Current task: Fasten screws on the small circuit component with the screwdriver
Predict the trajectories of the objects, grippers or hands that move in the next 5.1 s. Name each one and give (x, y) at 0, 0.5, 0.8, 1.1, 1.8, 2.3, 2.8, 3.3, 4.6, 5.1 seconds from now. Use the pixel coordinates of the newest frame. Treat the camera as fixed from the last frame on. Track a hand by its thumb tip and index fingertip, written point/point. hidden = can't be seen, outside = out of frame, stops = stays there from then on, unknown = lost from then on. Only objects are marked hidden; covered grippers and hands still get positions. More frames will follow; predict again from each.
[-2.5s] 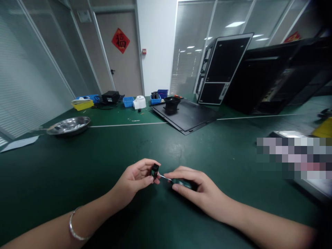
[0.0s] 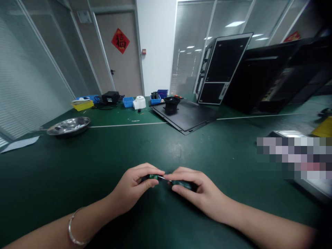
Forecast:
small black plastic housing: (154, 176) (154, 177) (154, 168) (155, 167) (158, 170) (154, 171) (154, 173) (154, 175) (161, 189) (158, 185)
tiny green circuit board: (153, 177) (154, 177) (151, 168) (151, 169) (155, 173) (153, 171) (153, 173) (154, 175) (161, 184) (162, 185)
left hand: (159, 180)/(166, 175) (160, 181)/(166, 175) (150, 164)/(160, 163) (151, 165)/(160, 160) (155, 170)/(160, 162) (158, 174)/(157, 168) (159, 177)/(156, 170) (160, 180)/(162, 173) (163, 189)/(163, 183) (165, 188)/(165, 188)

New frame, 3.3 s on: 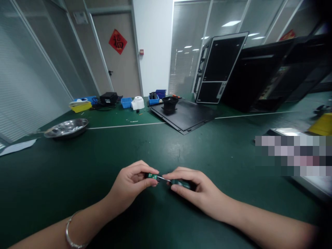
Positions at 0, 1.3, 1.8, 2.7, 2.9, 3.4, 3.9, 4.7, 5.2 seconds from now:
small black plastic housing: (153, 176) (159, 190) (156, 186) (158, 191) (157, 191) (161, 194) (161, 197) (162, 198) (157, 179)
tiny green circuit board: (153, 176) (159, 185) (161, 186) (162, 186) (164, 187) (167, 191) (168, 193) (172, 198) (172, 198)
left hand: (158, 181)/(160, 174) (161, 190)/(161, 183) (163, 188)/(163, 188) (165, 200)/(155, 189) (167, 201)/(160, 190) (166, 202)/(170, 190) (166, 210)/(173, 193) (170, 220)/(170, 186) (158, 186)/(160, 171)
right hand: (171, 186)/(161, 179) (173, 182)/(163, 175) (172, 183)/(163, 175) (173, 183)/(165, 175) (173, 183)/(165, 176) (173, 181)/(165, 175) (173, 181)/(165, 176) (173, 184)/(166, 177) (172, 209)/(166, 184)

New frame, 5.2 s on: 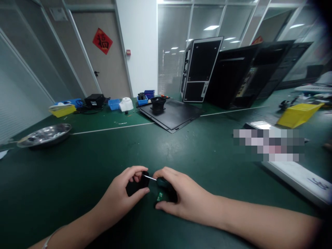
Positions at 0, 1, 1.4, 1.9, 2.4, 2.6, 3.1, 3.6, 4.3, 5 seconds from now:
small black plastic housing: (145, 180) (151, 191) (151, 191) (146, 183) (145, 183) (145, 183) (144, 181) (143, 176) (135, 175) (140, 181)
tiny green circuit board: (159, 197) (155, 191) (155, 191) (146, 186) (145, 184) (146, 183) (145, 181) (141, 179) (135, 175) (140, 180)
left hand: (146, 187)/(147, 172) (157, 204)/(153, 185) (158, 204)/(153, 190) (150, 189)/(153, 175) (147, 186)/(152, 175) (146, 186)/(151, 174) (145, 184)/(149, 174) (143, 177)/(147, 175) (141, 178)/(144, 174) (146, 183)/(150, 180)
right hand: (159, 208)/(153, 184) (157, 200)/(152, 178) (156, 199)/(150, 180) (158, 193)/(150, 179) (160, 194)/(148, 183) (161, 191)/(149, 182) (161, 190)/(149, 182) (160, 186)/(151, 178) (158, 188)/(148, 179) (158, 193)/(147, 185)

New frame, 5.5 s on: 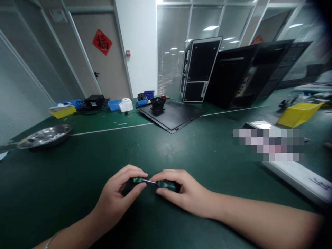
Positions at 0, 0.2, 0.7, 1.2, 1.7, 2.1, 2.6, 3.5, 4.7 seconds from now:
small black plastic housing: (137, 180) (136, 179) (140, 183) (140, 182) (140, 170) (139, 170) (138, 170) (141, 177) (146, 189)
tiny green circuit board: (137, 180) (136, 179) (140, 183) (139, 182) (139, 179) (139, 178) (139, 176) (140, 176) (148, 190)
left hand: (143, 183)/(148, 179) (141, 182)/(145, 177) (147, 186)/(151, 183) (146, 186)/(151, 181) (136, 171)/(141, 166) (137, 170)/(143, 162) (137, 170)/(135, 165) (142, 179)/(143, 173) (148, 184)/(153, 192)

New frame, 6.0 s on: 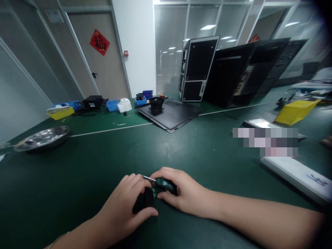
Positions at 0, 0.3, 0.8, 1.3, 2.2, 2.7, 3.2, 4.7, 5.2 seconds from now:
green and black handled screwdriver: (163, 183) (161, 185) (166, 177) (163, 187) (164, 186) (164, 185) stops
small black plastic housing: (149, 197) (150, 199) (150, 190) (150, 192) (146, 183) (146, 182) (151, 191) stops
tiny green circuit board: (154, 193) (155, 193) (157, 178) (154, 192) (146, 186) (146, 185) (152, 195) stops
left hand: (156, 210)/(153, 193) (158, 212)/(154, 194) (154, 199)/(151, 181) (158, 203)/(152, 187) (149, 190)/(150, 174) (149, 189)/(149, 174) (155, 200)/(157, 188) (154, 197)/(157, 184) (153, 196)/(156, 184)
right hand: (161, 197)/(150, 184) (159, 200)/(148, 185) (160, 184)/(156, 167) (156, 197)/(150, 174) (160, 193)/(150, 177) (159, 192)/(150, 177) (159, 191)/(150, 182) (160, 190)/(151, 172) (159, 190)/(152, 174)

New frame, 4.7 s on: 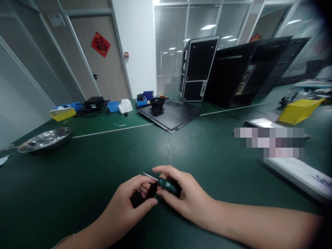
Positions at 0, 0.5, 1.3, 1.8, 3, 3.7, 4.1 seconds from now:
green and black handled screwdriver: (165, 184) (165, 184) (163, 182) (162, 184) (166, 181) (160, 181) (164, 167)
small black plastic housing: (153, 191) (152, 191) (149, 194) (150, 192) (151, 194) (147, 196) (133, 180)
left hand: (155, 198)/(159, 185) (154, 197)/(158, 185) (150, 198)/(161, 189) (150, 198)/(151, 186) (153, 201)/(159, 184) (148, 197)/(153, 184) (136, 181)/(140, 176)
right hand: (161, 191)/(153, 173) (160, 191)/(153, 175) (159, 194)/(152, 176) (162, 195)/(151, 173) (160, 184)/(155, 164) (155, 187)/(151, 169) (159, 173)/(155, 160)

